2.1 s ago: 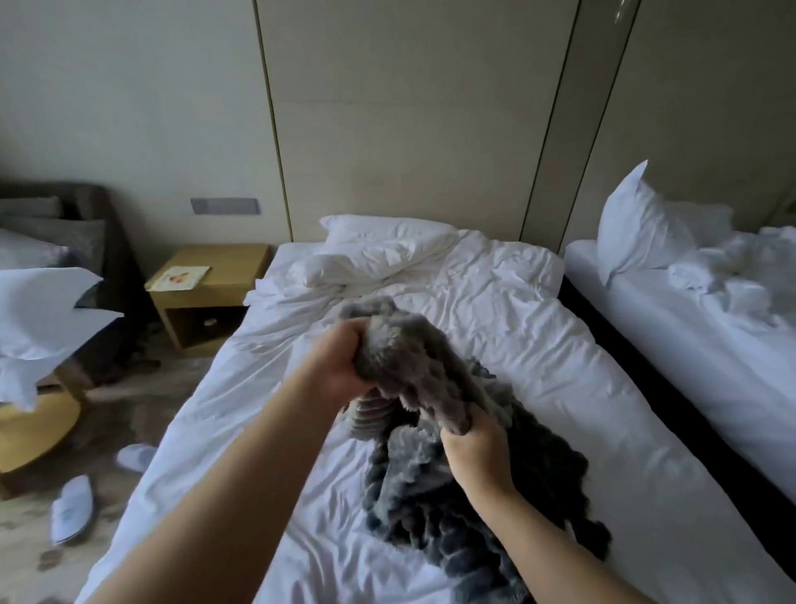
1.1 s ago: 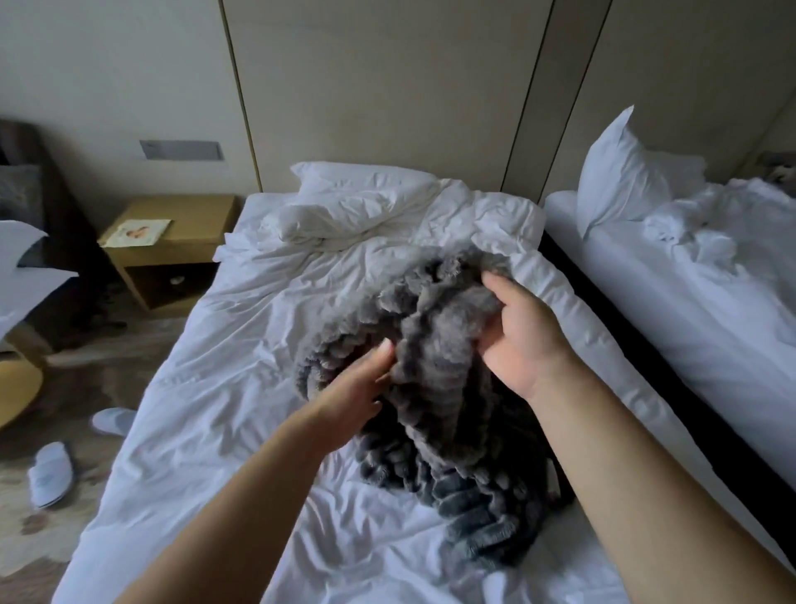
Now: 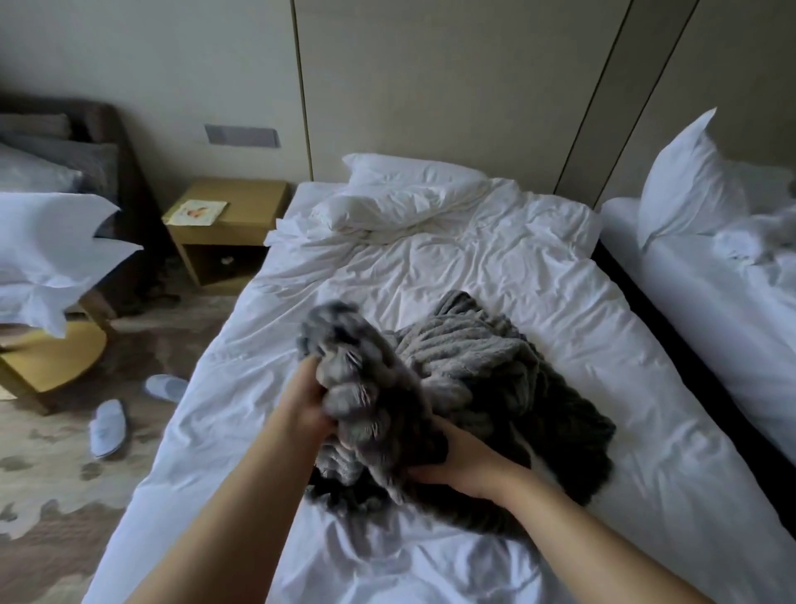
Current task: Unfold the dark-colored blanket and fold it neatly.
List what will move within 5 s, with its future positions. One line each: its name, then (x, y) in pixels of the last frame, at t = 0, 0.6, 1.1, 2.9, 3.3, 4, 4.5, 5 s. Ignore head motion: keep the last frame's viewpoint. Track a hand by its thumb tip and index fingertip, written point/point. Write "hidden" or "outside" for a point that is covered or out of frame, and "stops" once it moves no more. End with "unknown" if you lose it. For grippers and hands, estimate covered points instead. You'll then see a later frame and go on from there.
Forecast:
dark gray ribbed blanket: (448, 399) (450, 410) (463, 412) (486, 277) outside (471, 309) (470, 397) (462, 341)
left hand: (343, 350)/(358, 357) (368, 392)/(383, 394) (331, 402)/(341, 397) (424, 194)/(413, 191) outside (363, 397)/(367, 382) (400, 510)/(407, 519) (442, 466)/(444, 500)
right hand: (403, 476)/(401, 429) (430, 492)/(433, 456) (643, 416)/(627, 422) (519, 236)/(526, 242) outside (551, 386)/(543, 386) (570, 582)/(565, 580) (502, 538)/(537, 557)

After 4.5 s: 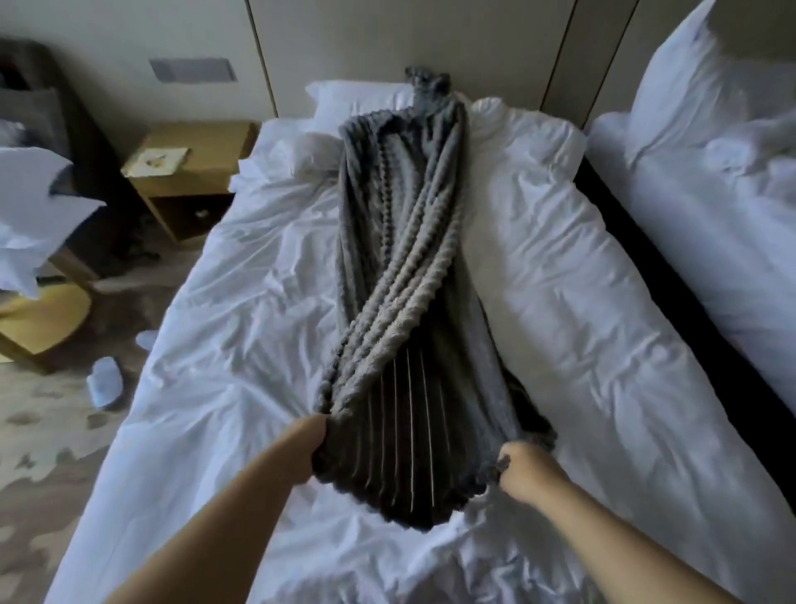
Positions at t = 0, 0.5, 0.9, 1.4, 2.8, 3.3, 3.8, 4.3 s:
dark gray ribbed blanket: (410, 318) (383, 258) (372, 245) (377, 271) (439, 335) (453, 282) (479, 231) (488, 272)
left hand: (342, 424)/(346, 431) (370, 381)/(383, 413) (367, 367)/(382, 360) (416, 496)/(440, 489) (359, 453)/(370, 450) (336, 313)/(347, 283) (351, 344)/(352, 350) (289, 331)/(273, 301)
right hand: (501, 475)/(497, 474) (425, 439)/(453, 452) (427, 387)/(431, 403) (407, 431)/(449, 410) (518, 436)/(530, 439) (525, 327)/(528, 328) (585, 368)/(570, 356) (723, 248)/(702, 230)

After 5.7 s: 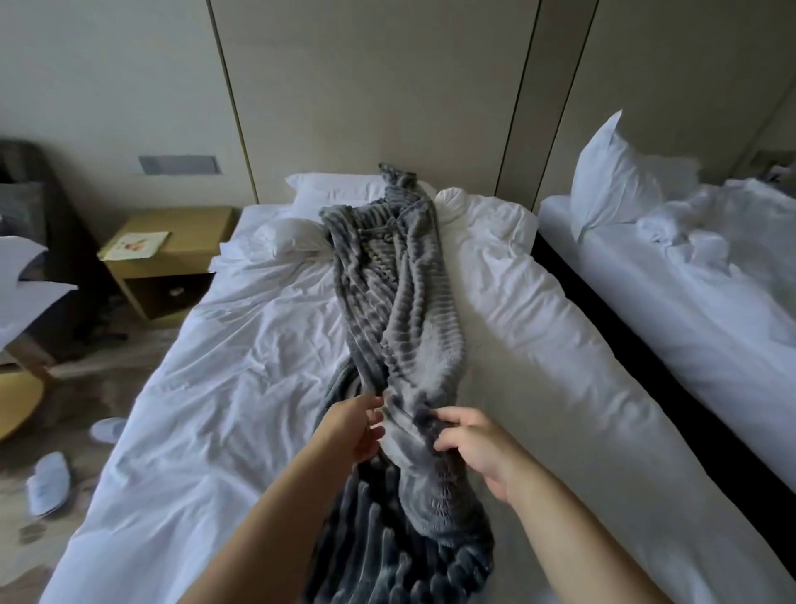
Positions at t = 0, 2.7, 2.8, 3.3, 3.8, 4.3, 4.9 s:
dark gray ribbed blanket: (404, 367) (418, 393) (412, 391) (430, 369) (440, 354) (438, 335) (417, 371)
left hand: (380, 400)/(386, 407) (289, 600)/outside (271, 578)/(248, 593) (467, 601)/(483, 596) (387, 389)/(412, 404) (240, 274)/(279, 275) (367, 518)/(365, 543)
right hand: (433, 447)/(412, 425) (553, 534)/(540, 537) (511, 589)/(502, 594) (400, 488)/(416, 474) (480, 561)/(482, 566) (457, 426)/(467, 429) (485, 533)/(482, 535)

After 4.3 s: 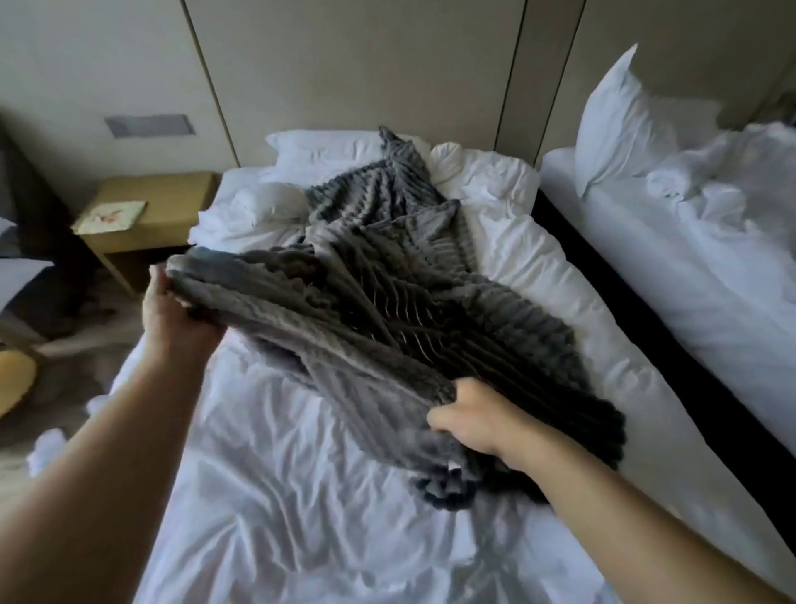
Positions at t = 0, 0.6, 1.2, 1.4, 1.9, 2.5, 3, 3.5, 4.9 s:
dark gray ribbed blanket: (410, 318) (398, 350) (393, 342) (384, 315) (379, 330) (384, 321) (382, 337) (333, 329) (315, 328)
left hand: (173, 254)/(225, 252) (343, 510)/(343, 534) (364, 540)/(351, 533) (312, 447)/(311, 433) (324, 511)/(331, 512) (353, 428)/(368, 429) (250, 491)/(259, 495) (323, 444)/(321, 457) (395, 472)/(383, 469)
right hand: (431, 422)/(443, 424) (470, 517)/(467, 521) (466, 382)/(463, 383) (469, 323)/(460, 323) (415, 374)/(409, 387) (378, 404)/(367, 406) (460, 448)/(457, 456) (358, 517)/(364, 518) (436, 437)/(436, 429)

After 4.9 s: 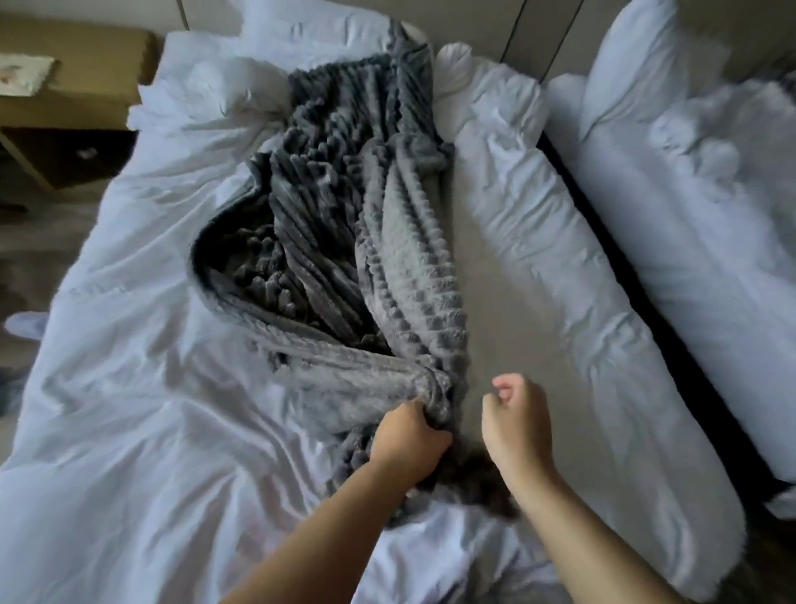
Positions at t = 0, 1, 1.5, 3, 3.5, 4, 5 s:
dark gray ribbed blanket: (348, 262) (423, 353) (444, 336) (415, 358) (514, 9) (617, 49) (602, 227)
left hand: (445, 432)/(431, 428) (425, 434)/(411, 441) (413, 485)/(403, 483) (398, 424)/(381, 427) outside outside (564, 172)/(537, 90)
right hand: (492, 398)/(489, 388) (561, 528)/(554, 546) (534, 409)/(543, 413) (463, 438)/(461, 438) outside outside (674, 226)/(669, 222)

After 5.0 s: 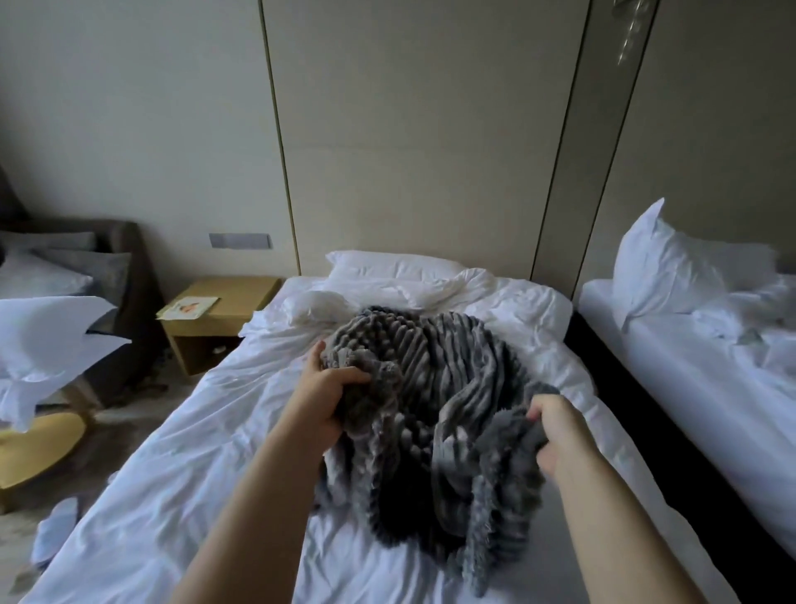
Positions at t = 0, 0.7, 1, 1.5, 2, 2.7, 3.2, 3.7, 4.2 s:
dark gray ribbed blanket: (429, 417) (410, 422) (404, 422) (414, 416) (439, 400) (408, 406) (408, 418) (418, 429) (404, 418)
left hand: (368, 379)/(345, 335) (385, 412)/(383, 415) (491, 437)/(475, 420) (463, 439)/(469, 421) (405, 391)/(426, 363) (449, 414)/(423, 369) (437, 382)/(453, 407) (436, 374)/(434, 416) (437, 378)/(462, 410)
right hand: (519, 419)/(523, 416) (490, 427)/(488, 407) (491, 431)/(486, 396) (504, 425)/(493, 427) (573, 352)/(564, 318) (459, 437)/(446, 431) (448, 417)/(426, 406) (526, 370)/(533, 372) (443, 409)/(431, 387)

